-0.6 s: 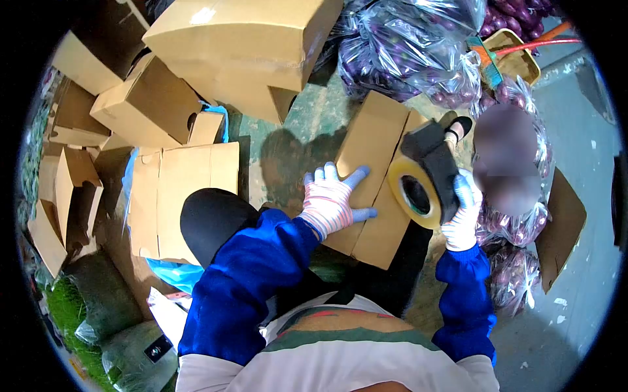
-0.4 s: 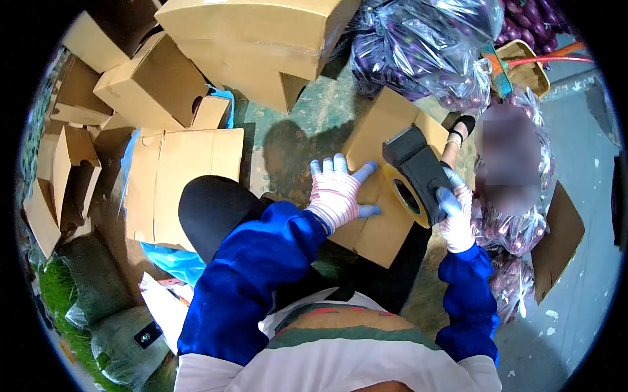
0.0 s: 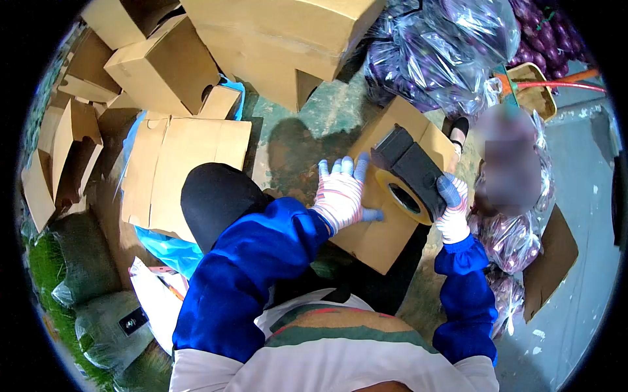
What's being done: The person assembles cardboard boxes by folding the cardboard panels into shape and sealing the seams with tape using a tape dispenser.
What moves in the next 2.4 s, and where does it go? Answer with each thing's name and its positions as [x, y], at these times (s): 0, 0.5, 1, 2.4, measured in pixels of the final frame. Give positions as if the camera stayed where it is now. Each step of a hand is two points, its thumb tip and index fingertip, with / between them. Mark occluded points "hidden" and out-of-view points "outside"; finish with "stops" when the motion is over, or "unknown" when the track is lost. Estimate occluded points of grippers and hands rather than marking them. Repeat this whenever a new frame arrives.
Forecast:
left hand: [378, 218]/[361, 157] [372, 112]/[387, 140] [370, 131]/[371, 135] [399, 259]/[408, 234]

